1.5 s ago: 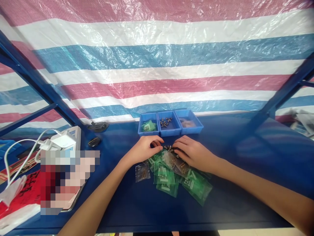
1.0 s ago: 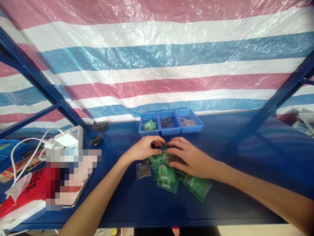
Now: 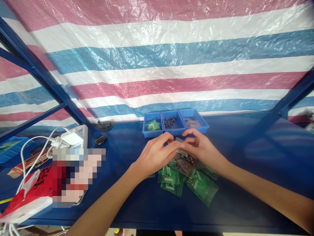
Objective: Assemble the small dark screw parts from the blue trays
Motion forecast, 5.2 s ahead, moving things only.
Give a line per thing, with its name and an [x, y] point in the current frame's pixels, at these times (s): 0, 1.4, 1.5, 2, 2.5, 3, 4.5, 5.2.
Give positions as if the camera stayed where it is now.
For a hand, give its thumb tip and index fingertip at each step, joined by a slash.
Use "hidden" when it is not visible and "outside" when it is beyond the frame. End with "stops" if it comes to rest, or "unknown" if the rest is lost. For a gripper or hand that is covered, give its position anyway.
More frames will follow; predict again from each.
small clear bag of brown parts: [179, 143] [180, 147] [178, 146] [174, 141] [192, 123] stops
left hand: [175, 148]/[177, 149] [177, 152]/[176, 145] [175, 150]/[175, 145] [172, 142]/[168, 144] [174, 149]/[170, 149] [167, 147]/[170, 144] [177, 147]/[176, 148] [175, 148]/[180, 144]
right hand: [180, 142]/[183, 137] [183, 142]/[184, 149] [183, 142]/[184, 150] [182, 144]/[175, 145] [199, 123]/[194, 121] [180, 151]/[173, 148] [181, 147]/[180, 150] [181, 148]/[182, 153]

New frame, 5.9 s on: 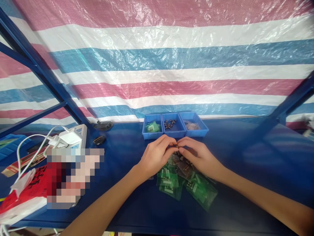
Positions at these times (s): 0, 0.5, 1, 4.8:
left hand: [176, 148]/[177, 145] [177, 149]/[179, 145] [178, 146]/[178, 154] [163, 141]/[166, 141]
right hand: [179, 148]/[177, 152] [180, 146]/[179, 152] [181, 150]/[178, 148] [206, 201]/[197, 199]

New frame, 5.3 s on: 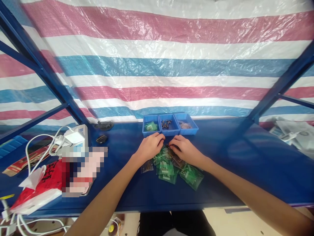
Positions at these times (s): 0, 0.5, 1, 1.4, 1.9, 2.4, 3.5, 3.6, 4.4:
left hand: [163, 140]/[164, 141] [163, 139]/[164, 140] [165, 140]/[165, 142] [166, 143]/[167, 142] [170, 144]/[167, 144] [169, 142]/[168, 145] [167, 139]/[169, 138] [167, 139]/[169, 138] [170, 140]/[172, 141]
right hand: [171, 146]/[168, 147] [174, 144]/[170, 147] [176, 141]/[171, 142] [176, 138]/[172, 140] [172, 136]/[169, 137] [172, 139]/[166, 140] [169, 140]/[168, 144] [169, 141]/[168, 145] [171, 144]/[174, 148]

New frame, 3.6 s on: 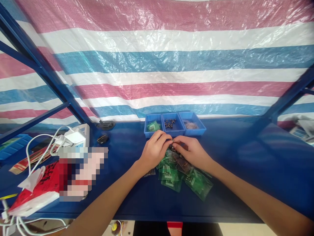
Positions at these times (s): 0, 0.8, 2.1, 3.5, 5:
small green plastic bag of parts: hidden [165, 167] [165, 167] [163, 146] [174, 139]
left hand: [170, 141]/[172, 140] [173, 143]/[176, 144] [166, 146]/[168, 144] [164, 134]/[165, 135] [175, 144]/[173, 146]
right hand: [173, 144]/[172, 147] [176, 147]/[178, 152] [174, 154]/[171, 151] [176, 150]/[166, 143] [179, 142]/[180, 139]

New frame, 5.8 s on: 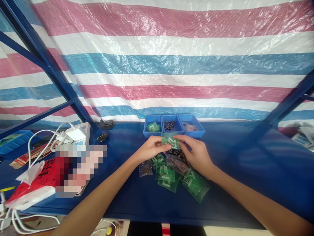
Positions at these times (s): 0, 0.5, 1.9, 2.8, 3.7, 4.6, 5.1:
small green plastic bag of parts: [170, 142] [175, 142] [155, 127] stops
left hand: [174, 147]/[171, 150] [177, 155]/[174, 143] [154, 133]/[155, 129] [165, 142]/[167, 138] [172, 145]/[172, 146] [175, 144]/[172, 145] [175, 147]/[175, 144]
right hand: [182, 141]/[174, 139] [177, 142]/[179, 147] [175, 148]/[171, 150] [176, 148]/[171, 146] [175, 148]/[172, 149] [175, 145]/[172, 147] [174, 145]/[174, 150]

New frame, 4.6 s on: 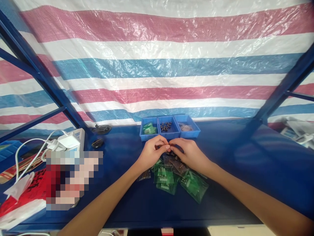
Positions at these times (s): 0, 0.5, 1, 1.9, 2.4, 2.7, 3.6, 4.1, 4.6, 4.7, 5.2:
left hand: [171, 146]/[169, 147] [172, 149]/[172, 145] [170, 144]/[168, 155] [162, 146]/[163, 145] [168, 152]/[167, 148] [168, 153]/[170, 150] [170, 145]/[170, 147] [171, 150]/[171, 147] [169, 147]/[170, 147] [169, 147]/[169, 150] [170, 148]/[167, 150]

